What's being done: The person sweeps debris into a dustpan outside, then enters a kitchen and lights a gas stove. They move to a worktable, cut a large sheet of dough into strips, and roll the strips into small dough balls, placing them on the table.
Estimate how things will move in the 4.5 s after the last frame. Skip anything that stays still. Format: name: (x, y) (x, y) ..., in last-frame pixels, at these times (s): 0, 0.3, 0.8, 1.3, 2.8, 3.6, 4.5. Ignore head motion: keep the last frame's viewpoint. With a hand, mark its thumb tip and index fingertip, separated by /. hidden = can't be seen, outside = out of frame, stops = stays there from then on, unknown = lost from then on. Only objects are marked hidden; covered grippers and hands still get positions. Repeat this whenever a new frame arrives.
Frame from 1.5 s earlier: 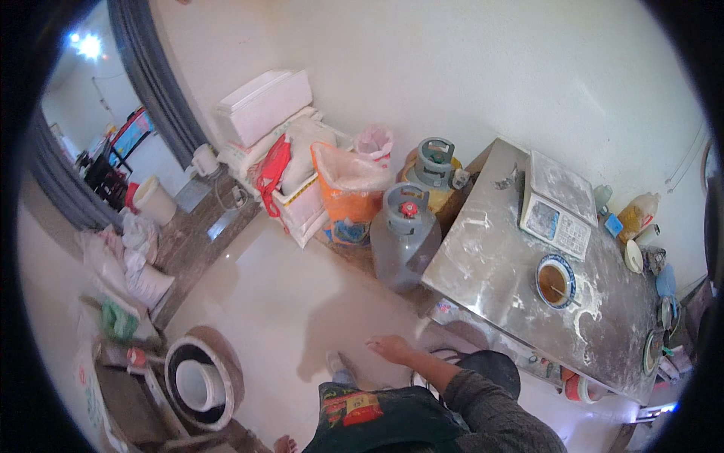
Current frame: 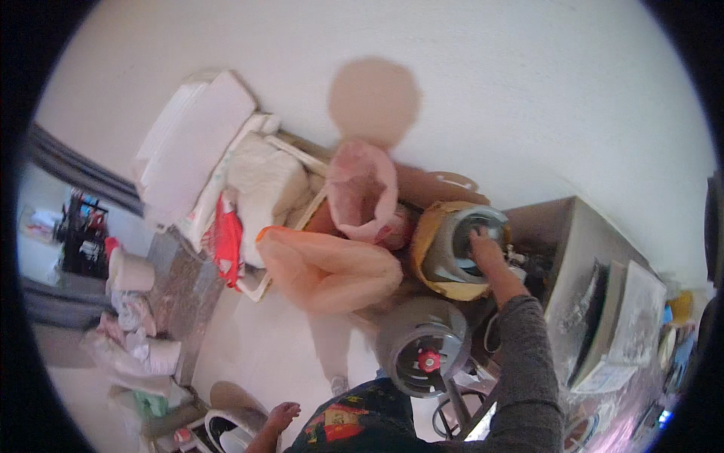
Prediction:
gas cylinder valve: (475, 233) (476, 235) (477, 249) (477, 249) hidden hidden hidden
left hand: (296, 406)/(298, 407) (293, 411)/(293, 411) (278, 397)/(281, 396) (284, 343)/(282, 349) outside unknown
right hand: (474, 253)/(474, 234) (476, 253)/(475, 235) (475, 302)/(488, 288) outside outside outside unknown

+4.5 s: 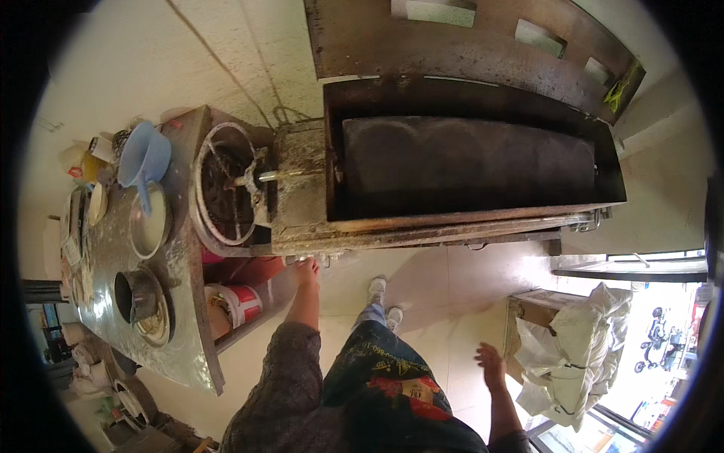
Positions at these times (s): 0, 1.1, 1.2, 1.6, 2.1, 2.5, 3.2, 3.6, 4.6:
left hand: (308, 255)/(308, 255) (311, 262)/(311, 263) (313, 260)/(313, 263) (309, 256)/(308, 258) (337, 258)/(333, 261) (333, 251)/(339, 256) (329, 253)/(335, 255) (345, 282)/(343, 282) (457, 346)/(446, 347)
right hand: (483, 356)/(481, 346) (473, 359)/(470, 356) (479, 361)/(476, 360) (490, 362)/(488, 359) (490, 367)/(487, 360) (491, 364)/(489, 359) (489, 361)/(487, 357) (485, 344)/(483, 339) (555, 232)/(553, 234)

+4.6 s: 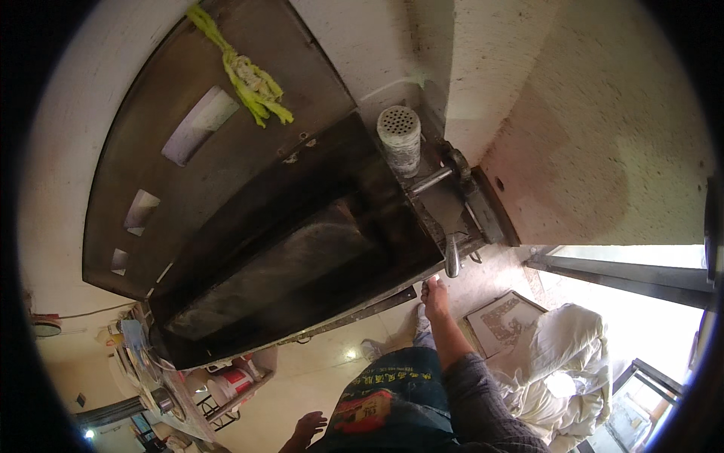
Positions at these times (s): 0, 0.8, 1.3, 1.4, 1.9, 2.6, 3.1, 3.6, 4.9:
metal oven lid with three slots: (213, 153) (213, 153) (213, 153) (213, 153) (213, 153) (213, 153) (201, 165) (189, 234) (214, 287)
left hand: (319, 417)/(321, 415) (328, 428)/(329, 420) (334, 421)/(335, 417) (336, 421)/(336, 416) (336, 418)/(339, 415) (331, 406)/(335, 403) (326, 411)/(332, 406) (328, 411)/(333, 408) outside
right hand: (431, 275)/(428, 279) (431, 277)/(427, 281) (458, 260)/(453, 265) (459, 261)/(453, 265) (466, 260)/(462, 259) (483, 285)/(471, 287) outside outside (320, 403)/(309, 391)

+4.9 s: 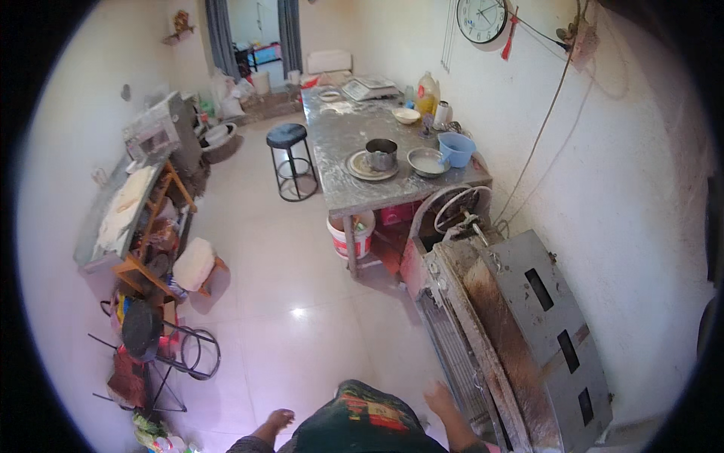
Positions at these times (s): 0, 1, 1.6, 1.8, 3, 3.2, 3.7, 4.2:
small black pot with green brush: (381, 154) (382, 154) (405, 171) (432, 221) (480, 259) (480, 259) (480, 259) hidden
left hand: (292, 413)/(295, 415) (260, 320)/(262, 324) (276, 265)/(277, 269) (280, 254)/(281, 257) (279, 267)/(280, 272) (282, 280)/(282, 284) (286, 269)/(287, 274) (264, 303)/(266, 307)
right hand: (422, 394)/(431, 382) (366, 165)/(362, 169) (394, 203)/(387, 208) (413, 249)/(407, 252) (424, 170)/(428, 168) (424, 175)/(428, 177) (395, 181)/(395, 181) (419, 244)/(425, 239)

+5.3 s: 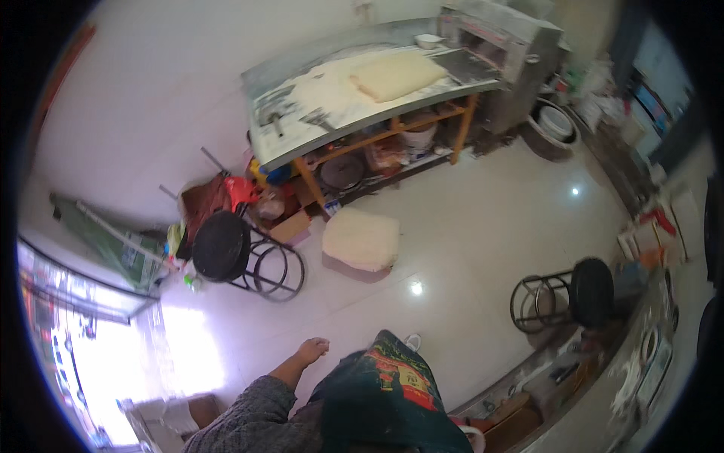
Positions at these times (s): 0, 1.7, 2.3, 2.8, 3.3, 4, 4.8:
metal dough scraper: (315, 119) (315, 119) (316, 115) (344, 105) (372, 63) (439, 51) (436, 46)
left hand: (327, 347)/(328, 346) (330, 288)/(331, 290) (331, 137)/(323, 142) (354, 124)/(349, 133) (386, 80)/(379, 88) (392, 77)/(378, 79) (382, 104)/(366, 116)
right hand: (467, 422)/(467, 422) (447, 217)/(445, 219) (432, 114)/(426, 114) (423, 108)/(418, 108) (391, 75)/(391, 79) (456, 67)/(456, 67) (456, 60)/(446, 53)

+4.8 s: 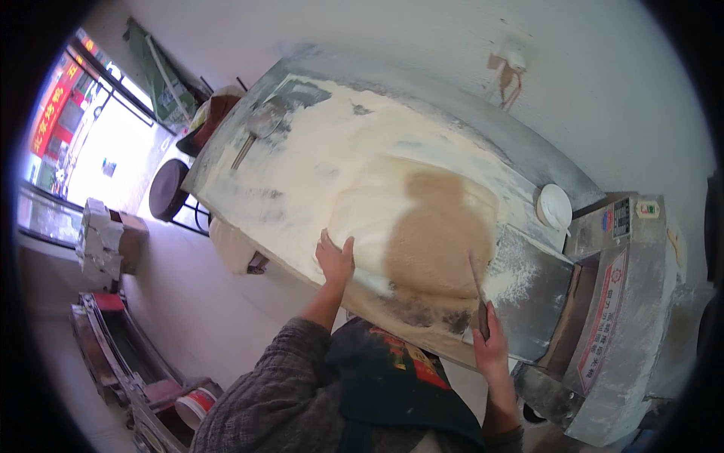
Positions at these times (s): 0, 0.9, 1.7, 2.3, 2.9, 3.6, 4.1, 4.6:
metal dough scraper: (478, 289) (347, 234) (369, 239) (417, 257) (452, 268) (461, 275) (467, 282) (404, 225)
long dough strip: hidden hidden (362, 265) (380, 269) (377, 273) (376, 284) (375, 290) (371, 289)
left hand: (352, 240)/(323, 231) (355, 260)/(349, 246) (358, 272)/(363, 258) (387, 281)/(387, 255) (384, 295)/(398, 262) (398, 308)/(406, 279) (429, 320)/(439, 303) (377, 244)/(366, 230)
right hand: (478, 327)/(488, 303) (337, 233)/(344, 232) (375, 250)/(380, 249) (429, 267)/(433, 265) (473, 282)/(474, 279) (493, 293)/(494, 291) (486, 300)/(485, 301) (407, 235)/(410, 229)

